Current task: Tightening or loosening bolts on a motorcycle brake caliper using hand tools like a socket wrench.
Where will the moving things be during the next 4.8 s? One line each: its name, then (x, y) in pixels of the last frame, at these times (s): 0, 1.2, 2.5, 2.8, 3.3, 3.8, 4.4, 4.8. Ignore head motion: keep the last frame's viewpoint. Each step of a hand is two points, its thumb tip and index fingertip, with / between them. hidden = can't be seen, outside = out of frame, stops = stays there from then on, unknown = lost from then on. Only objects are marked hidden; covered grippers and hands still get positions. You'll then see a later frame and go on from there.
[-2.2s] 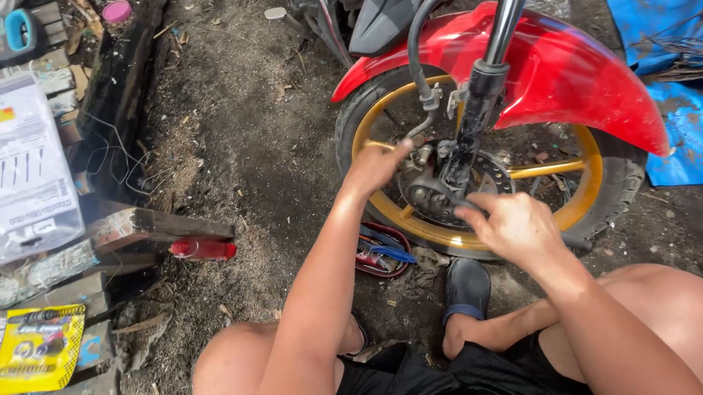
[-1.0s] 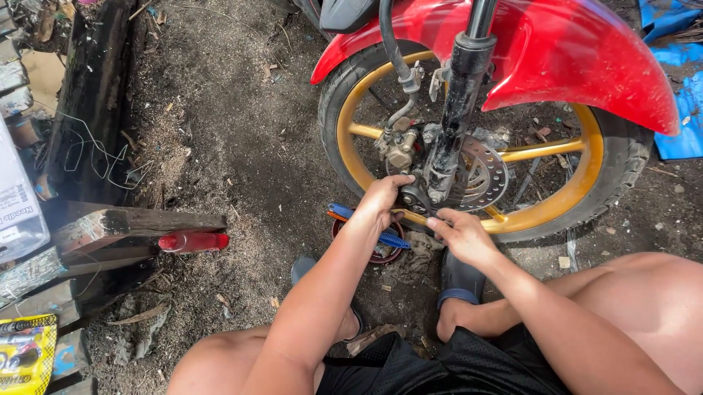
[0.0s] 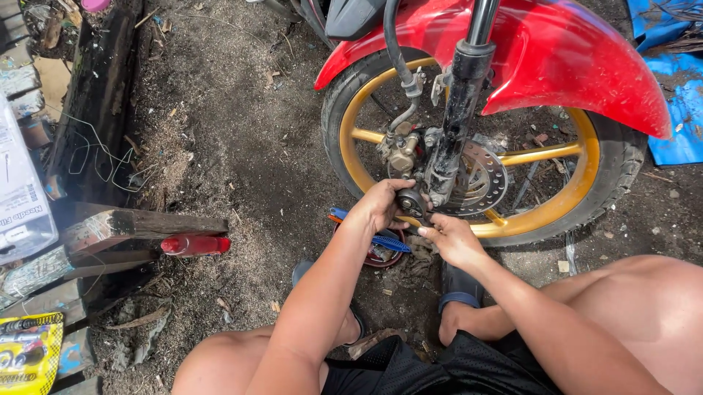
black long-handled ratchet wrench: (433, 226) (483, 205) (445, 214) (483, 194) (433, 223) (444, 219) (476, 195) (421, 228)
left hand: (417, 180)/(421, 192) (419, 178)/(413, 186) (414, 175)/(412, 184) (415, 176)/(411, 185) (417, 177)/(408, 184) (417, 174)/(408, 186) (411, 185)/(402, 189) (410, 190)/(405, 192)
right hand: (421, 232)/(423, 231) (460, 208)/(463, 196) (439, 225)/(442, 215) (460, 202)/(461, 192) (425, 244)/(431, 237) (441, 232)/(442, 218) (449, 211)/(454, 194) (412, 238)/(412, 231)

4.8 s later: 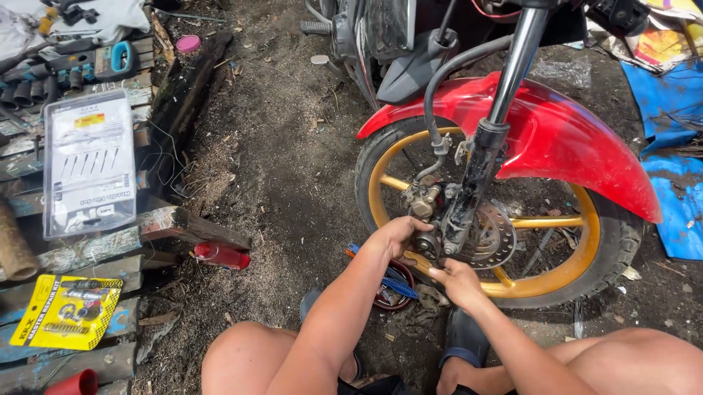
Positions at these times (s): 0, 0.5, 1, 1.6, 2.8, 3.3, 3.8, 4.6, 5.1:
black long-handled ratchet wrench: (440, 264) (496, 249) (451, 263) (442, 262) (448, 261) (475, 256) (445, 262) (472, 255) (472, 254)
left hand: (435, 226)/(430, 229) (440, 228)/(425, 232) (440, 224)/(435, 226) (442, 218)/(439, 223) (448, 205)/(422, 205) (435, 202)/(429, 226) (446, 222)/(433, 224) (443, 214)/(437, 225) (443, 221)/(426, 220)
right hand: (431, 272)/(432, 266) (464, 256)/(469, 244) (443, 270)/(447, 261) (435, 267)/(435, 265) (435, 265)/(437, 261) (470, 267)/(475, 259) (435, 269)/(439, 275) (465, 262)/(470, 256) (467, 266)/(471, 255)

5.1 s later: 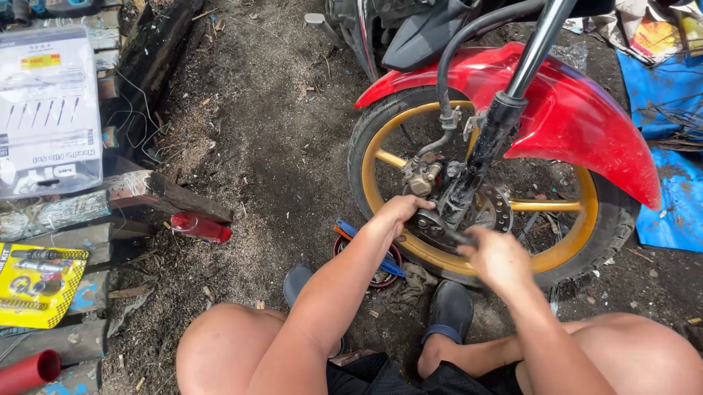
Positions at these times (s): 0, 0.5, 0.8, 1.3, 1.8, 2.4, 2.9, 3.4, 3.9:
black long-handled ratchet wrench: (466, 239) (441, 251) (461, 247) (452, 249) (448, 249) (435, 251) (430, 254) (470, 246) (470, 258)
left hand: (438, 205)/(419, 203) (429, 205)/(425, 211) (431, 207)/(420, 208) (430, 206)/(427, 212) (444, 200)/(413, 207) (435, 217)/(423, 235) (437, 221)/(422, 239) (441, 206)/(426, 213) (428, 182)/(400, 188)
right hand: (462, 251)/(465, 240) (434, 256)/(440, 250) (454, 259)/(460, 246) (449, 254)/(452, 247) (444, 251)/(449, 254) (430, 261)/(435, 257) (424, 261)/(425, 253) (474, 259)/(481, 250) (475, 270)/(485, 280)

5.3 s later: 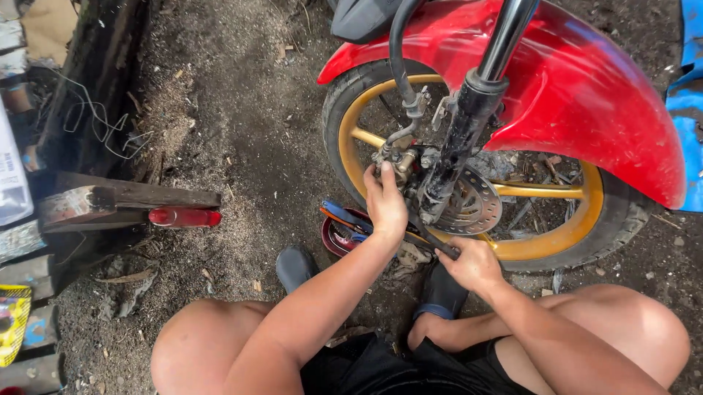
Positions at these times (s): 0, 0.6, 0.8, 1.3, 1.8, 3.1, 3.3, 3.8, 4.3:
black long-handled ratchet wrench: (442, 245) (447, 245) (457, 251) (452, 252) (446, 249) (447, 240) (460, 243) (476, 223) (460, 228)
left hand: (383, 163)/(372, 167) (370, 149)/(371, 160) (371, 153)/(374, 166) (380, 159)/(379, 174) (383, 156)/(373, 173) (397, 160)/(388, 180) (400, 194)/(393, 197) (411, 160)/(408, 175) (409, 151)/(398, 167)
right hand: (441, 255)/(447, 254) (453, 263)/(465, 274) (470, 269)/(481, 263) (465, 267)/(473, 281) (450, 265)/(463, 267) (459, 254)/(463, 261) (478, 262)/(485, 264) (492, 243)/(506, 251) (458, 244)/(474, 257)

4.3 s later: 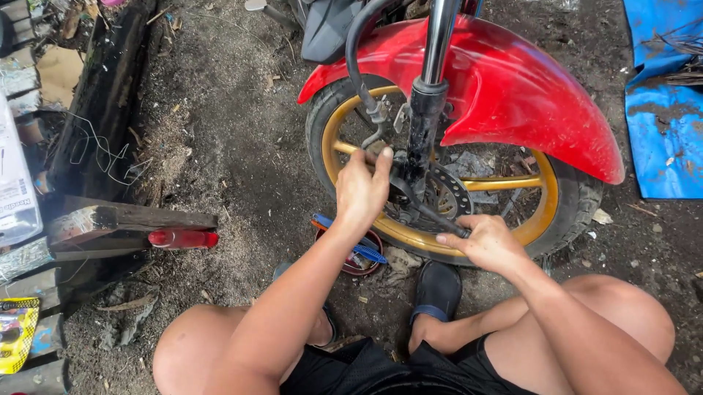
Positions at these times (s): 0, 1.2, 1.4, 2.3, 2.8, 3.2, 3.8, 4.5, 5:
black long-handled ratchet wrench: (442, 221) (465, 212) (457, 220) (444, 230) (463, 220) (462, 227) (458, 233) (467, 208) (468, 230)
left hand: (387, 151)/(379, 168) (363, 157)/(388, 156) (373, 156)/(395, 161) (392, 145)/(403, 156) (382, 156)/(393, 154) (387, 155)/(401, 153) (385, 154)/(402, 154) (369, 149)/(385, 150) (385, 160)/(400, 158)
right hand: (442, 237)/(458, 248) (484, 237)/(503, 225) (471, 238)/(484, 242) (446, 239)/(452, 248) (482, 240)/(480, 241) (484, 245)/(489, 248) (468, 248)/(471, 247) (485, 230)/(498, 208) (482, 246)/(489, 252)

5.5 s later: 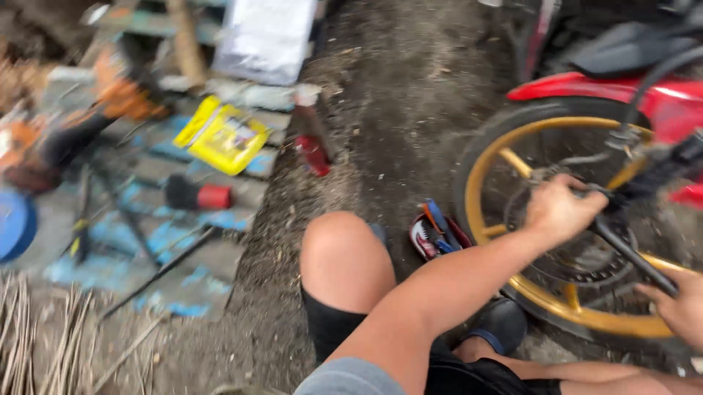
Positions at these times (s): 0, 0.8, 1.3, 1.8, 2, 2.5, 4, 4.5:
black long-handled ratchet wrench: (635, 259) (39, 242) (95, 253) (104, 248) stops
clear plastic needle file set case: (267, 31) (267, 31) (267, 31) (267, 31) (267, 31) (267, 31) (293, 16) outside
left hand: (599, 200)/(577, 194) (82, 242)/(25, 210) (134, 212)/(97, 165) (587, 312)/(598, 259) (563, 307)/(567, 251) (532, 235)/(526, 229) (322, 71)/(280, 7) (294, 23)/(284, 2)
right hand: (641, 289)/(644, 288) (477, 266)/(476, 258) (483, 297)/(483, 286) (533, 232)/(506, 221) (588, 259)/(539, 233) (537, 242)/(527, 240) unknown

